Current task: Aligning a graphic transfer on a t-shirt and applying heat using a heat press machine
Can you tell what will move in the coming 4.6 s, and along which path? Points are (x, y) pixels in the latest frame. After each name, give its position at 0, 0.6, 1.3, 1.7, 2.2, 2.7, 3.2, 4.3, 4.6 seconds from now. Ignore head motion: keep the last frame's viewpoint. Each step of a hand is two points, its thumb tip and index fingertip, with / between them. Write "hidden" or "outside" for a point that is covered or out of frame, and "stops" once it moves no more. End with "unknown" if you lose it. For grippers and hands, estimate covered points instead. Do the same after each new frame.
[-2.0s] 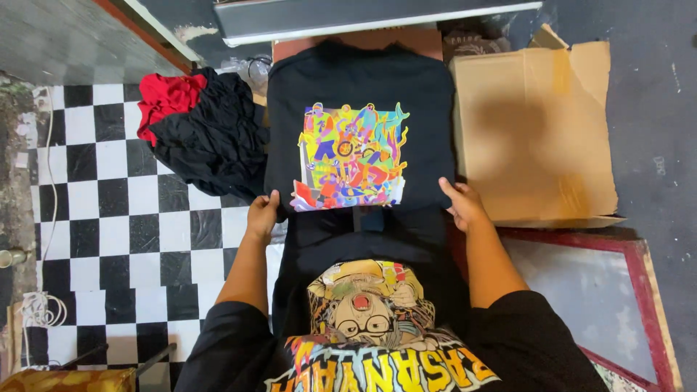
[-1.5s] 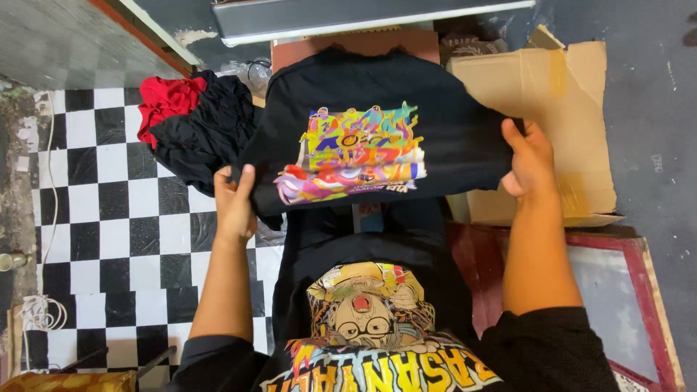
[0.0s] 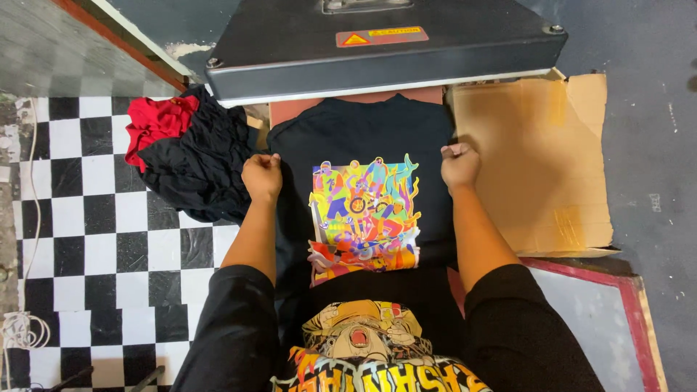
black t-shirt with colorful Indonesia graphic: (362, 198) (358, 162) (358, 164) (358, 170) (356, 136) (356, 152) (362, 156) (357, 160) (355, 160)
left hand: (276, 156)/(272, 162) (279, 137)/(259, 120) (276, 215)/(278, 215) (245, 192)/(247, 188) (178, 124)/(180, 103) (274, 206)/(272, 207) (274, 221)/(265, 229) (294, 226)/(276, 212) (296, 234)/(278, 218)
right hand: (448, 146)/(447, 149) (448, 120)/(459, 115) (461, 197)/(463, 191) (475, 185)/(480, 165) (527, 120)/(558, 88) (448, 187)/(454, 189) (466, 194)/(475, 197) (426, 211)/(441, 205) (420, 218)/(437, 209)

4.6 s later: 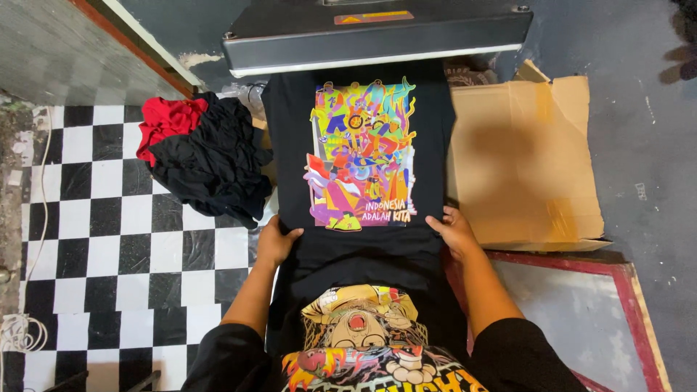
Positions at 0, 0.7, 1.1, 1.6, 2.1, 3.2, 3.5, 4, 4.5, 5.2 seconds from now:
black t-shirt with colorful Indonesia graphic: (360, 160) (362, 156) (361, 136) (364, 133) (369, 125) (359, 127) (359, 129) (354, 110) (371, 97) (371, 97)
left hand: (303, 231)/(285, 216) (305, 228)/(280, 206) (302, 197)/(280, 176) (299, 199)/(279, 187) (290, 193)/(286, 199) (299, 188)/(278, 175) (300, 186)/(279, 174) (295, 184)/(275, 166) (339, 207)/(333, 197) outside
right hand: (424, 217)/(440, 208) (423, 220)/(441, 197) (423, 188)/(439, 166) (431, 193)/(455, 175) (482, 173)/(491, 165) (417, 185)/(437, 166) (420, 179)/(438, 165) (410, 183)/(425, 168) (389, 206)/(393, 196) outside

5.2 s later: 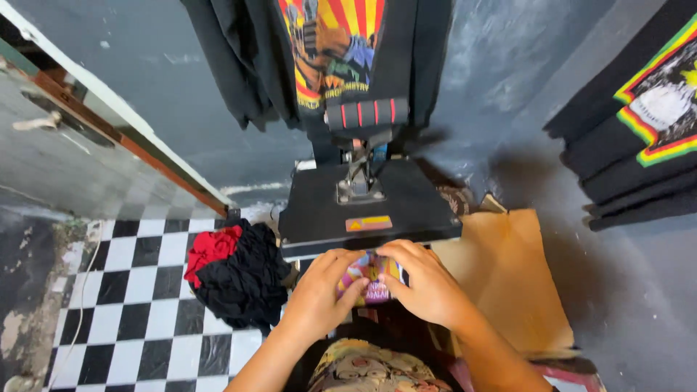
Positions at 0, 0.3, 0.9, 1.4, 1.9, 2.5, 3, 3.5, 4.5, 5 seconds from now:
black heat press lid with lever handle: (366, 204) (366, 204) (372, 228) (361, 249) (362, 261) stops
left hand: (363, 284)/(362, 255) (368, 249)/(366, 210) (370, 157)/(367, 131) (357, 311)/(360, 294) (356, 333)/(359, 330) (350, 326)/(355, 326) (350, 327)/(355, 326) (354, 333)/(356, 327) (356, 329)/(359, 324) (357, 328)/(360, 323)
right hand: (385, 279)/(381, 253) (392, 242)/(388, 211) (378, 156)/(382, 128) (381, 308)/(373, 295) (373, 331)/(372, 327) (368, 331)/(367, 324) (368, 339)/(366, 323) (369, 339)/(367, 323) (370, 329)/(368, 324) (368, 339)/(368, 325)

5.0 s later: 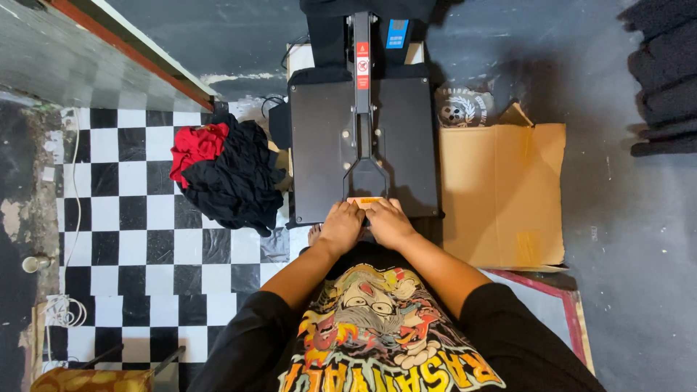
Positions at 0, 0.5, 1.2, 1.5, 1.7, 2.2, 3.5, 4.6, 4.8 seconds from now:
black heat press lid with lever handle: (365, 150) (370, 130) (381, 116) stops
left hand: (358, 219)/(362, 214) (378, 206)/(373, 184) (359, 9)/outside (356, 110)/(354, 62) (352, 181)/(348, 153) (338, 230)/(328, 212) (292, 264)/(284, 263) (311, 227)/(296, 206) (353, 231)/(350, 206)
right hand: (369, 229)/(369, 216) (381, 209)/(377, 183) (415, 15)/outside (408, 97)/(412, 62) (399, 166)/(402, 144) (383, 230)/(381, 211) (432, 256)/(442, 253) (406, 225)/(421, 204) (364, 225)/(369, 200)

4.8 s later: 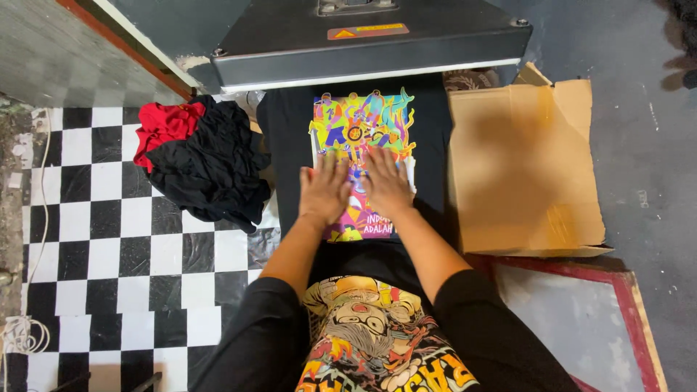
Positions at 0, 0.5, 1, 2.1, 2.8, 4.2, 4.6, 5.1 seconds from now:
black t-shirt with colorful Indonesia graphic: (360, 163) (358, 168) (359, 167) (356, 138) (364, 124) stops
black heat press lid with lever handle: (368, 32) (368, 32) (368, 32) (368, 32) (368, 32) (368, 32) outside (368, 34)
left hand: (350, 182)/(345, 159) (294, 218)/(276, 191) (291, 234)/(284, 232) (276, 199)/(271, 195) (307, 190)/(296, 166) outside unknown
right hand: (361, 176)/(365, 152) (423, 204)/(439, 182) (433, 221)/(443, 218) (434, 187)/(442, 180) (411, 181)/(424, 158) outside outside outside

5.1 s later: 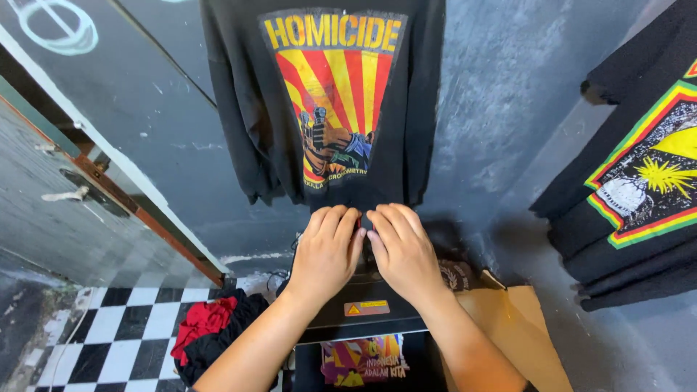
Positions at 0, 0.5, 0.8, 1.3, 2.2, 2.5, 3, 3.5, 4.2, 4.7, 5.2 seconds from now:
black heat press lid with lever handle: (367, 290) (365, 297) (361, 306) (359, 310) (359, 306) (359, 304) (358, 304) (358, 300) (363, 288) (367, 283) (365, 282)
left hand: (364, 228)/(359, 209) (360, 368)/(361, 351) (356, 386)/(352, 379) (352, 378)/(355, 377) (354, 382)/(355, 371) (355, 379)/(358, 369) (351, 374)/(356, 368) (356, 378)/(357, 368) (354, 256)/(352, 238) (349, 226)/(346, 196) (350, 341)/(351, 327)
right hand: (367, 229)/(367, 209) (378, 368)/(377, 356) (369, 386)/(369, 376) (369, 377)/(367, 374) (365, 385)/(364, 371) (369, 384)/(366, 366) (366, 386)/(365, 367) (370, 384)/(367, 365) (369, 255)/(377, 235) (373, 231)/(380, 200) (377, 336)/(376, 321)

